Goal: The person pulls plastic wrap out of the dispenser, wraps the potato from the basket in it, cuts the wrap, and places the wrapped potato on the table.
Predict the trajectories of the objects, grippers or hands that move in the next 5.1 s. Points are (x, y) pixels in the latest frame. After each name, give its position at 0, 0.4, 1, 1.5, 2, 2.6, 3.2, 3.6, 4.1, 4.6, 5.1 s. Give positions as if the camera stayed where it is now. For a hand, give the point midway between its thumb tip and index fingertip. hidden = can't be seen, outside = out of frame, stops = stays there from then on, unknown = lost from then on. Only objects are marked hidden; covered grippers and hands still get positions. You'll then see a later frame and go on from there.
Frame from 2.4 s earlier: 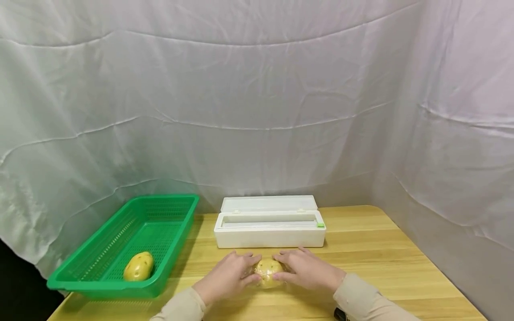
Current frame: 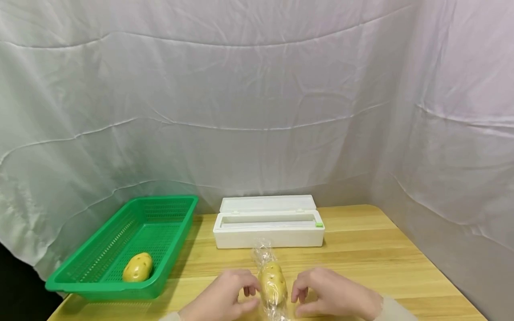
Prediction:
left hand: (264, 296) outside outside outside (269, 304) (266, 290) (265, 281) (264, 280) (265, 276) stops
right hand: (295, 308) outside outside (284, 319) (282, 302) (280, 289) (276, 278) (276, 274) (274, 283) stops

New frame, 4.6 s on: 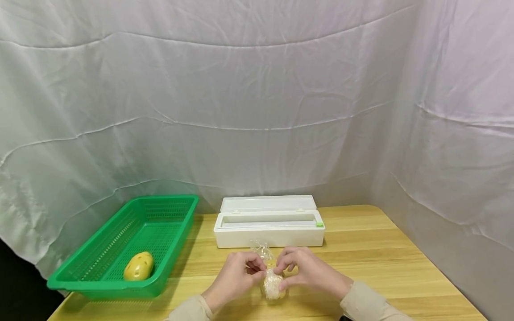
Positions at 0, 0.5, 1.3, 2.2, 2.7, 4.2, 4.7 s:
left hand: (267, 274) (269, 275) (269, 274) (267, 284) (269, 286) (266, 278) (271, 314)

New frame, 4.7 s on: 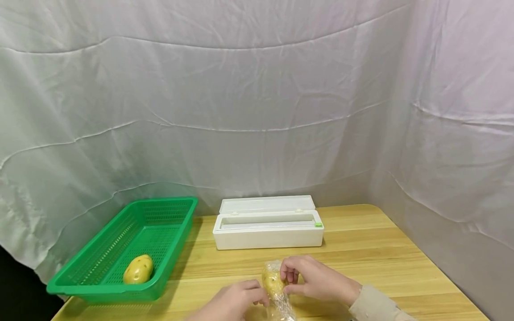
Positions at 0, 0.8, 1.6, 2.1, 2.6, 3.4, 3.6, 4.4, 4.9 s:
left hand: (270, 315) (274, 320) (267, 308) (266, 295) (263, 283) (267, 275) (266, 276) (269, 272) (272, 278)
right hand: (284, 286) (291, 296) outside (290, 298) (286, 284) (283, 275) (281, 274) (277, 272) (278, 283)

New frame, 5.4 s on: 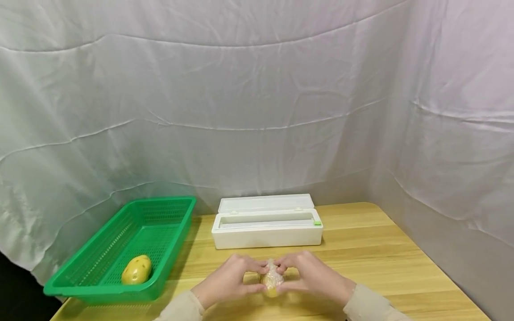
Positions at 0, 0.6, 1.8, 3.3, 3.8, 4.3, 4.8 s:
left hand: (271, 279) (268, 273) (266, 268) (267, 280) (265, 285) (266, 286) (267, 277)
right hand: (277, 283) (274, 272) (275, 264) (271, 279) (268, 282) (268, 282) (276, 270)

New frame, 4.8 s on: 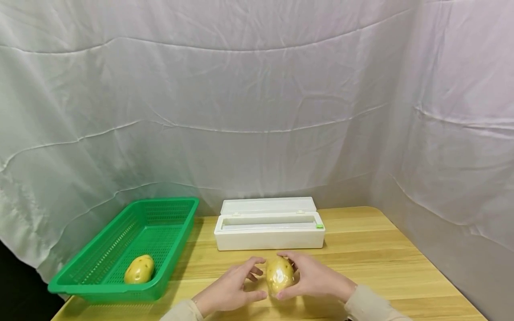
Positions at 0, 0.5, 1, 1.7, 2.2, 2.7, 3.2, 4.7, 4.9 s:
yellow potato in plastic wrap: (279, 276) (304, 254) (325, 239) (347, 228) (346, 228) (345, 229) (344, 229) hidden hidden
left hand: (269, 278) (268, 278) (266, 278) (262, 277) (262, 277) (260, 276) (256, 272) (227, 231) (228, 230)
right hand: (278, 272) (301, 252) (323, 238) (348, 227) (347, 226) (346, 226) (346, 225) (315, 225) (312, 226)

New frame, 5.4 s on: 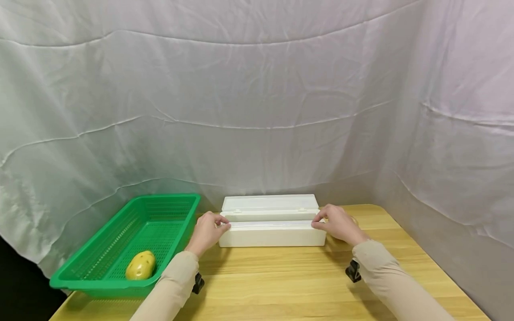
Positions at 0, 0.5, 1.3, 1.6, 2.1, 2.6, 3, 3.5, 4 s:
clear plastic wrap sheet: (271, 223) (270, 222) (270, 221) (270, 220) (270, 219) (270, 217) (270, 216) (270, 213) (270, 209)
left hand: (231, 225) (229, 225) (227, 223) (227, 222) (226, 223) (227, 221) (225, 219) (225, 215) (226, 211)
right hand: (313, 225) (315, 222) (316, 220) (318, 219) (316, 219) (315, 216) (315, 214) (316, 209) (317, 204)

